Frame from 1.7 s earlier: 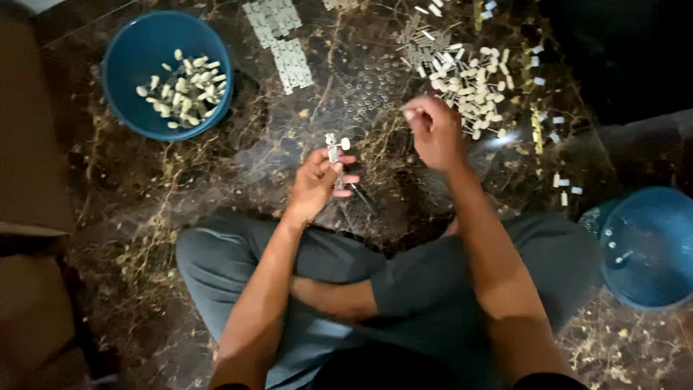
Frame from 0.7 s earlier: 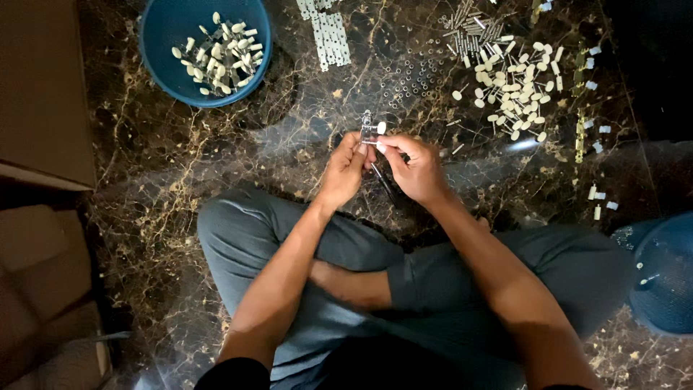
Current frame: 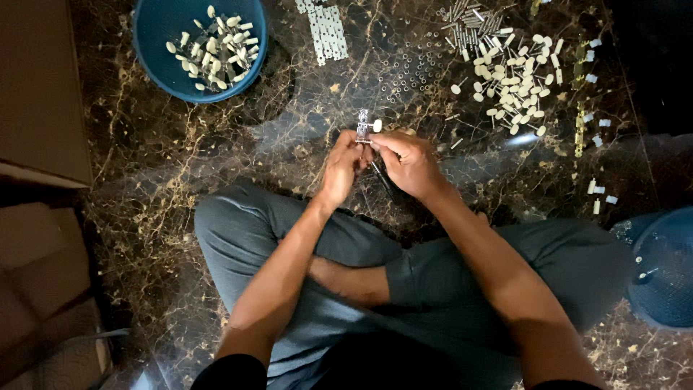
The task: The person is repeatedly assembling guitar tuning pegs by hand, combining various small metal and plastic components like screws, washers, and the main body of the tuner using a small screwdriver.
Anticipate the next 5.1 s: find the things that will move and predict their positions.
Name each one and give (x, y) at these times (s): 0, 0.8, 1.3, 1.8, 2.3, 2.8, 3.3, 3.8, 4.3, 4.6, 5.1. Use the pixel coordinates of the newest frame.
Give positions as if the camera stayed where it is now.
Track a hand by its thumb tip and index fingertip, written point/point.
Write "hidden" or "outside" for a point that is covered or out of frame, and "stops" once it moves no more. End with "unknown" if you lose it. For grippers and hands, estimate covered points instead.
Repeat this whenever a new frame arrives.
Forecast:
metal tuner plate assembly: (363, 128) (357, 130) (355, 129) (358, 129) (362, 132) (360, 129) (366, 125) (367, 128) (368, 131) (380, 140) (387, 146)
tuning key with cream oval button: (374, 144) (368, 147) (364, 147) (367, 146) (369, 151) (371, 145) (377, 139) (380, 136) (382, 139) (392, 150) (400, 155)
left hand: (358, 148)/(366, 145) (351, 138)/(361, 148) (351, 142)/(361, 146) (354, 142)/(362, 145) (358, 144)/(368, 151) (355, 142)/(363, 155) (365, 140)/(373, 137) (370, 143)/(374, 133) (371, 145)/(371, 132) (381, 156)/(381, 140) (390, 161)/(391, 140)
right hand: (378, 141)/(369, 138) (371, 144)/(364, 140) (366, 151)/(363, 145) (372, 149)/(375, 147) (372, 143)/(372, 162) (373, 151)/(381, 159) (582, 70)/(579, 69) (562, 80)/(564, 92) (489, 106)/(484, 91) (402, 132)/(404, 126) (394, 144)/(398, 143)

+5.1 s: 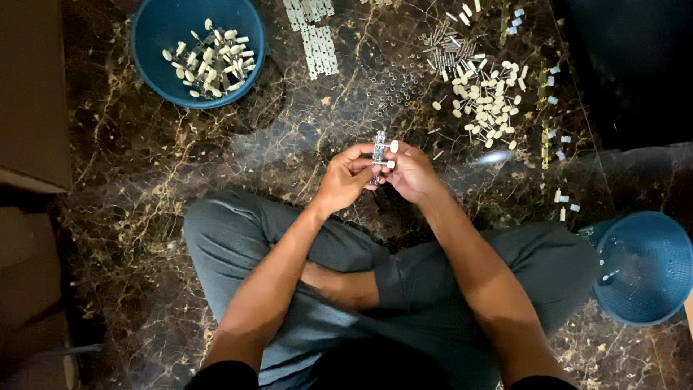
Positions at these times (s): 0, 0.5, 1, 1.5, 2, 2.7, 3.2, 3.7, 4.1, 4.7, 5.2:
metal tuner plate assembly: (378, 155) (376, 154) (369, 153) (370, 151) (363, 149) (363, 144) stops
tuning key with cream oval button: (390, 164) (388, 163) (382, 161) (379, 158) (377, 155) (377, 151) (377, 151) (378, 151) (377, 148) hidden hidden
left hand: (381, 168)/(383, 148) (378, 167)/(377, 146) (370, 166)/(367, 151) (374, 169)/(371, 152) (369, 166)/(368, 153) (369, 160)/(367, 147) (369, 160)/(367, 147) (368, 159)/(366, 146) (369, 156)/(366, 144) (366, 160)/(366, 149) (364, 161)/(366, 149)
right hand: (384, 154)/(387, 153) (381, 153)/(384, 155) (381, 149)/(374, 155) (377, 157)/(372, 159) (400, 134)/(394, 136) (423, 102)/(420, 100) (418, 119)/(421, 112) (419, 122)/(421, 119) (383, 136)/(381, 135) (367, 152)/(362, 150) (366, 153)/(366, 146)

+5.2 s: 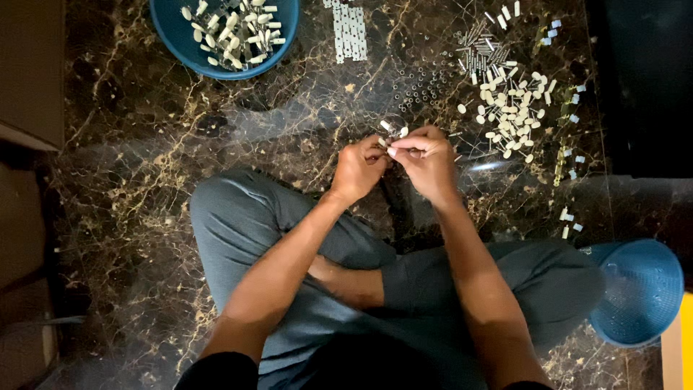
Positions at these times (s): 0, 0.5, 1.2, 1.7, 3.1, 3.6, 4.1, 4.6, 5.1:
metal tuner plate assembly: (390, 138) (390, 139) (388, 137) (389, 138) (385, 144) (383, 142) (373, 134) stops
tuning key with cream oval button: hidden hidden hidden hidden hidden (395, 149) (387, 139) stops
small black-handled screwdriver: (390, 192) (390, 192) (390, 192) (390, 192) (390, 192) (390, 192) (387, 182) (418, 131) (408, 137)
left hand: (386, 158)/(390, 146) (382, 158)/(384, 143) (380, 156)/(381, 135) (385, 158)/(387, 142) (387, 165)/(388, 153) (390, 158)/(386, 149) (383, 149)/(376, 141) stops
right hand: (392, 151)/(394, 144) (390, 152)/(393, 145) (389, 150)/(391, 143) (391, 151)/(394, 144) (391, 151)/(390, 145) (410, 137)/(408, 135) (382, 187)/(385, 165) (427, 139)/(412, 130) (419, 146)/(401, 136)

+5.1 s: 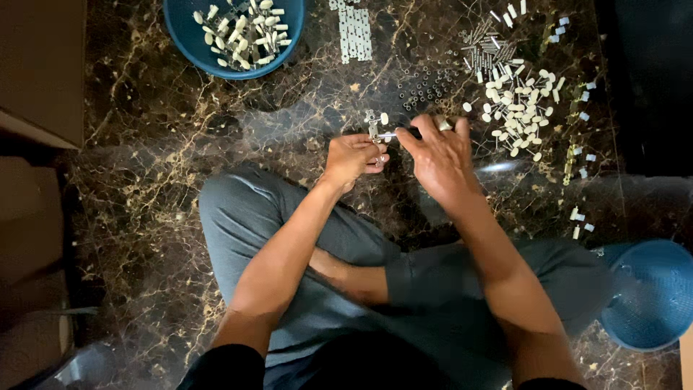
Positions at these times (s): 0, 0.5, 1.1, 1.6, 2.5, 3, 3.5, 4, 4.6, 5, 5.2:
metal tuner plate assembly: (374, 131) (373, 132) (374, 130) (372, 126) (370, 125) (369, 124) (368, 124) (368, 121) (369, 121) (361, 119) (363, 118)
tuning key with cream oval button: (388, 138) (388, 138) (384, 133) (380, 130) (378, 128) (377, 127) (376, 128) (378, 126) (378, 126) (371, 122) (372, 122)
small black-handled screwdriver: (409, 133) (407, 135) (405, 138) (401, 148) (399, 150) (397, 147) (394, 147) (395, 146) (397, 150) (392, 151) (397, 148)
cream plastic roller post: hidden hidden (366, 132) (364, 126) (362, 124) (360, 124) (360, 124) (361, 121) (360, 122) (354, 119) (355, 119)
left hand: (379, 148)/(375, 141) (382, 146)/(377, 141) (371, 145)/(364, 134) (368, 143)/(361, 123) (365, 139)/(355, 119) (364, 139)/(350, 118) (364, 142)/(353, 120) (363, 140)/(352, 117) (363, 140)/(354, 118) (361, 138)/(350, 115) (359, 139)/(355, 118)
right hand: (420, 142)/(402, 132) (416, 142)/(402, 134) (412, 153)/(399, 140) (404, 159)/(397, 147) (400, 157)/(393, 141) (398, 155)/(392, 142) (395, 154)/(388, 148) (393, 151)/(398, 143) (394, 148)/(394, 147) (387, 155)/(384, 146) (393, 155)/(388, 143)

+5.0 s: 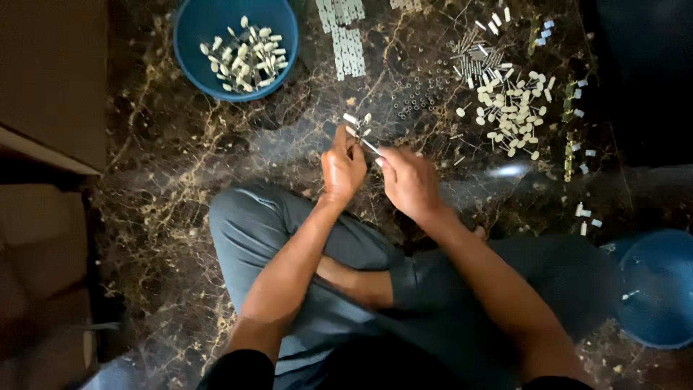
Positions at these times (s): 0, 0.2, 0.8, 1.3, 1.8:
right hand: (381, 161)/(379, 153) (388, 161)/(382, 150) (386, 159)/(393, 172) (386, 159)/(389, 155) (396, 153)/(391, 159)

